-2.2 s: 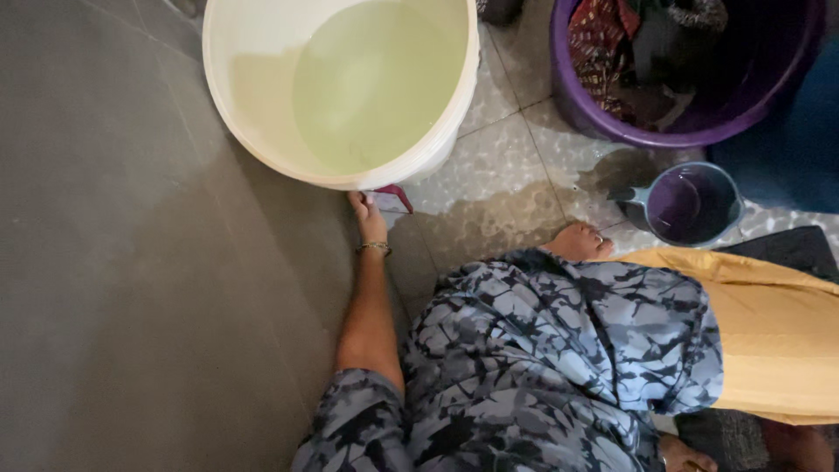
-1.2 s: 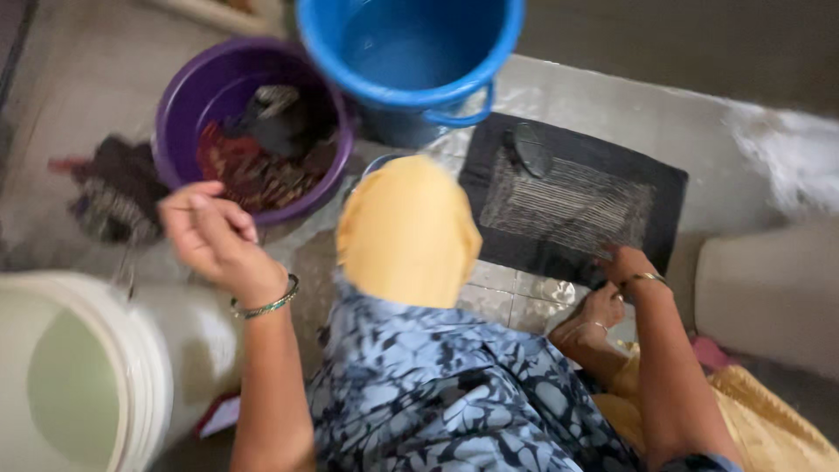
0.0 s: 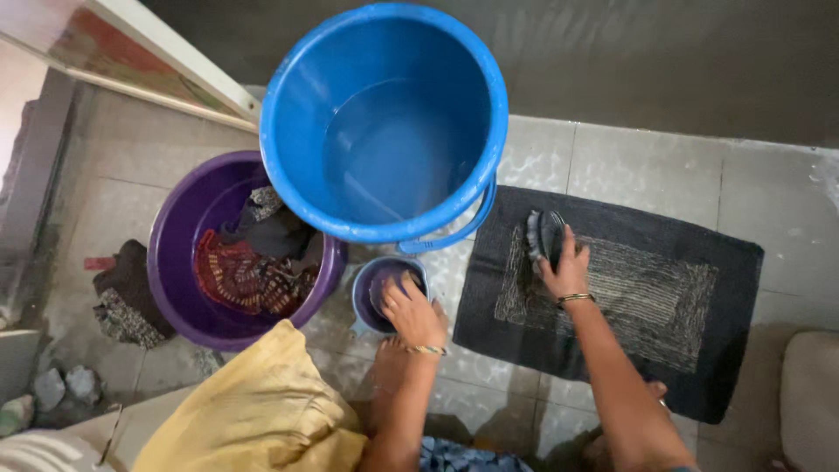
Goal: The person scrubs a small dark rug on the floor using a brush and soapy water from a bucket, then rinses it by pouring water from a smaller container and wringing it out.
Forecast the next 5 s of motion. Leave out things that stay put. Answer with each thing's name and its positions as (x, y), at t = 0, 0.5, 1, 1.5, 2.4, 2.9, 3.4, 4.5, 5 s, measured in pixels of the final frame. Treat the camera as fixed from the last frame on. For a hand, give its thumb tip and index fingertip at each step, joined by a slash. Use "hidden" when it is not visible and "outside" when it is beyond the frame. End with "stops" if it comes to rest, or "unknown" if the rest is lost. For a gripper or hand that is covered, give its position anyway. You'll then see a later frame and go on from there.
dark oval scrub brush: (547, 237) (525, 286) (591, 276) (593, 294) (514, 253) (501, 222) (589, 229) (663, 296) (505, 312)
small purple and blue mug: (389, 294) (458, 281) (377, 288) (372, 281) stops
left hand: (432, 300)/(408, 276) (466, 322)/(466, 320) (416, 324)/(407, 311) (514, 328)/(511, 277) (492, 342)/(489, 266) (492, 340)/(486, 266) (493, 337)/(487, 262) (513, 324)/(498, 246) (482, 318)/(464, 281)
right hand: (542, 259)/(567, 226) (510, 308)/(529, 277) (562, 295)/(587, 268) (573, 316)/(596, 286) (535, 258)/(552, 236) (504, 206)/(529, 209) (574, 252)/(597, 235) (629, 309)/(658, 290) (501, 323)/(523, 306)

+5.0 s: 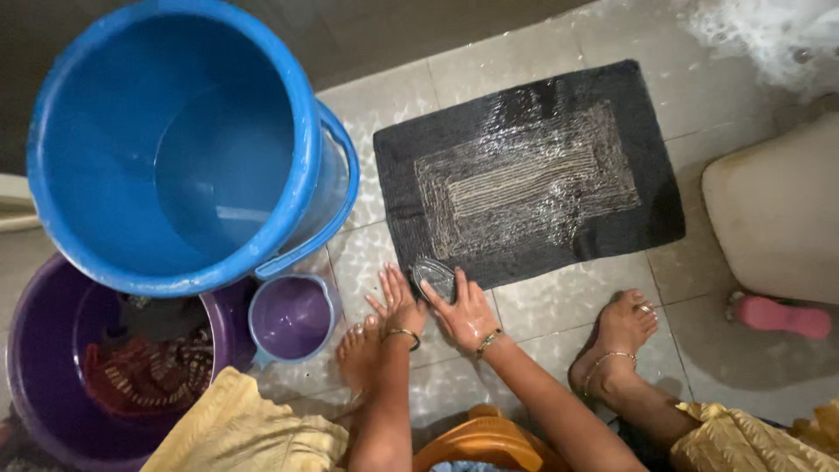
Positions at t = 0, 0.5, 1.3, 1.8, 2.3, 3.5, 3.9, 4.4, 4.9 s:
dark oval scrub brush: (434, 279) (519, 251) (588, 223) (479, 253) (602, 232) (607, 219) (477, 232) (566, 186) (621, 164)
small dark rug with striped center: (526, 181) (526, 181) (526, 181) (493, 201) stops
left hand: (429, 292)/(395, 266) (429, 297)/(390, 267) (428, 274)/(402, 269) (379, 272)/(346, 250) (457, 268)/(425, 233) (466, 280)/(426, 235) stops
right hand: (433, 292)/(448, 264) (492, 264)/(502, 252) (568, 247)/(581, 216) (472, 278)/(480, 244) (582, 239)/(596, 215) (595, 234)/(605, 209) (480, 226)/(519, 211) (547, 194)/(557, 185) (603, 178)/(608, 158)

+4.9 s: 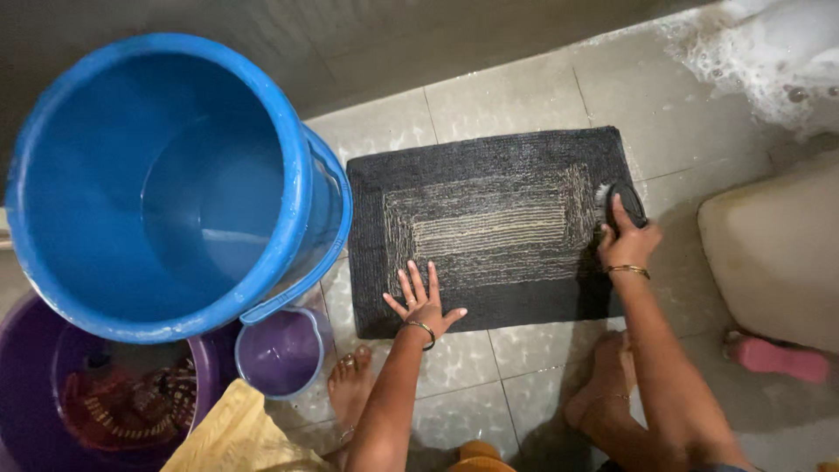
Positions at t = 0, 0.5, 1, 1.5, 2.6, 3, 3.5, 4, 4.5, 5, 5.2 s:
dark oval scrub brush: (623, 207) (606, 233) (488, 260) (658, 206) (776, 311) (751, 312) (805, 338) (795, 298) (795, 262) (772, 276) (759, 277)
small purple and blue mug: (281, 351) (281, 351) (281, 351) (281, 351) (281, 365) (369, 304) (418, 273) (121, 209) (189, 196) (245, 189) (268, 197)
left hand: (465, 314)/(428, 264) (464, 310)/(427, 260) (464, 314)/(424, 259) (466, 318)/(428, 257) (346, 367)/(315, 355) (411, 309)/(408, 303) (451, 303)/(449, 288) (112, 230)/(140, 171) (245, 202)/(250, 187) (278, 210)/(286, 192) (256, 210)/(262, 199)
right hand: (604, 219)/(610, 200) (599, 251)/(597, 223) (491, 250)/(509, 247) (661, 226)/(651, 191) (778, 347)/(749, 299) (762, 354)/(714, 309) (801, 379)/(762, 322) (790, 326)/(763, 270) (793, 284)/(770, 234) (767, 301)/(744, 241) (764, 303)/(739, 243)

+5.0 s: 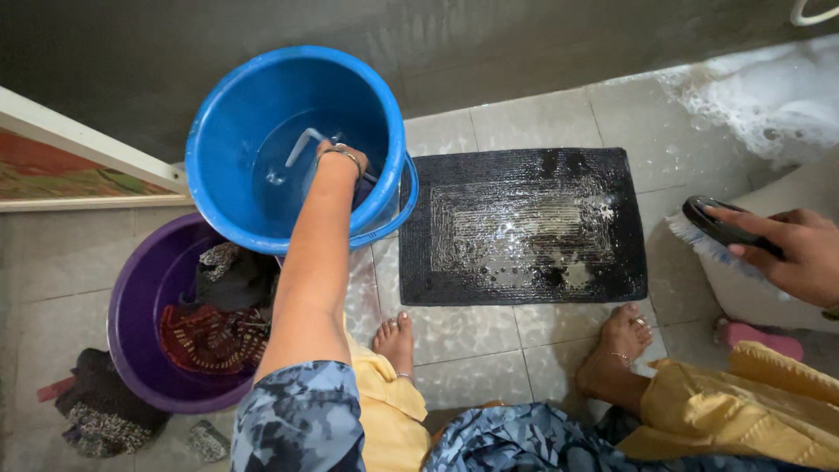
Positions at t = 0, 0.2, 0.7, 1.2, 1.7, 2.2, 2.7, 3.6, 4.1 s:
dark oval scrub brush: (728, 232) (723, 238) (748, 252) (809, 273) (614, 223) (631, 222) (680, 218) (670, 232) (527, 268)
small purple and blue mug: (334, 168) (347, 178) (319, 142) (354, 71) (520, 205) (448, 268) (380, 299) (364, 287) (368, 286)
left hand: (357, 185)/(362, 175) (339, 185)/(342, 179) (308, 173)/(307, 146) (343, 118)/(344, 98) (476, 217)/(488, 202) (409, 295)/(407, 294) (373, 337)/(366, 335) (401, 311)/(399, 308) (490, 293)/(451, 262)
right hand: (725, 251)/(707, 208) (724, 255)/(706, 213) (741, 258)/(727, 216) (768, 269)/(762, 224) (595, 234)/(579, 198) (614, 238)/(591, 206) (659, 235)/(644, 201) (656, 251)/(644, 218) (521, 297)/(521, 269)

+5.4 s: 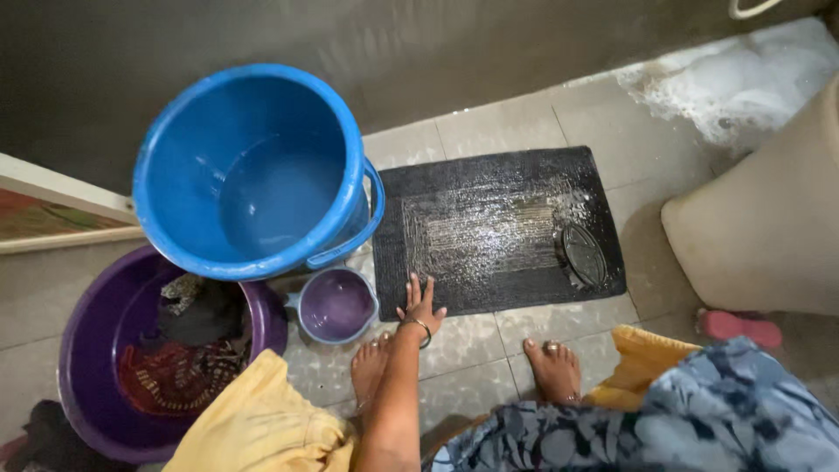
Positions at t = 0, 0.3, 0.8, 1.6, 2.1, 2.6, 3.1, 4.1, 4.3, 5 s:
dark oval scrub brush: (582, 256) (582, 256) (569, 231) (532, 175) (532, 216) (515, 253) (607, 244) (577, 250) (592, 195) (558, 196)
small dark rug with striped center: (496, 232) (496, 232) (496, 232) (496, 232) (496, 232) (496, 232) (496, 232) (482, 211) stops
left hand: (445, 311)/(428, 275) (438, 313)/(418, 276) (464, 271)/(425, 244) (458, 269)/(418, 230) (461, 277)/(419, 232) (459, 275)/(416, 231) (458, 278)/(417, 231) (548, 333)/(558, 301) (542, 337)/(557, 305) (544, 337)/(563, 308)
right hand: (535, 353)/(529, 337) (604, 309)/(596, 288) (556, 272)/(559, 231) (521, 200)/(531, 194) (525, 236)/(531, 231) (509, 266)/(535, 260) (590, 275)/(601, 249) (578, 289)/(560, 267) (592, 227)/(578, 203) (563, 228)/(565, 212)

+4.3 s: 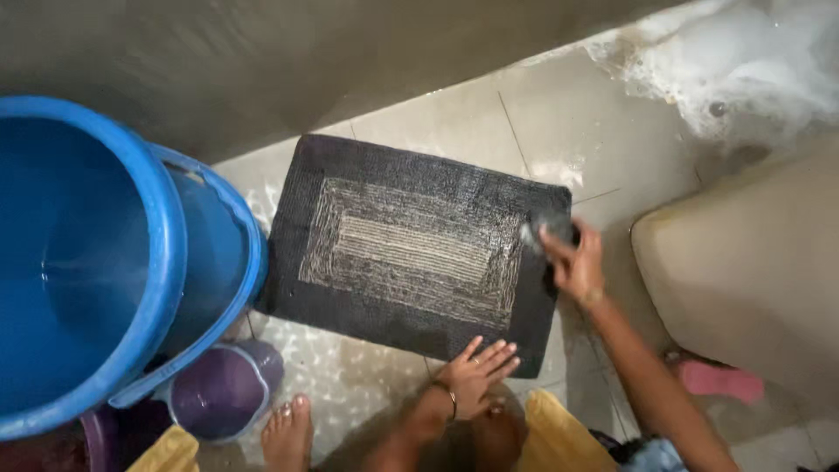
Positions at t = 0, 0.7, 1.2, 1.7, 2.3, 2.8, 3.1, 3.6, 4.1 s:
dark oval scrub brush: (552, 235) (513, 235) (443, 308) (460, 244) (472, 198) (456, 185) (493, 210) (524, 217) (512, 236)
left hand: (493, 392)/(513, 352) (497, 387)/(521, 355) (438, 381)/(440, 336) (436, 381)/(439, 335) (439, 381)/(441, 337) (436, 381)/(439, 337) (445, 386)/(445, 336) (451, 402)/(449, 345) (249, 414)/(239, 359)
right hand: (560, 254)/(542, 227) (524, 257)/(527, 236) (464, 320)/(450, 302) (461, 268)/(467, 241) (467, 230)/(469, 197) (444, 207)/(448, 183) (486, 235)/(479, 209) (515, 244)/(510, 215) (517, 248)/(512, 222)

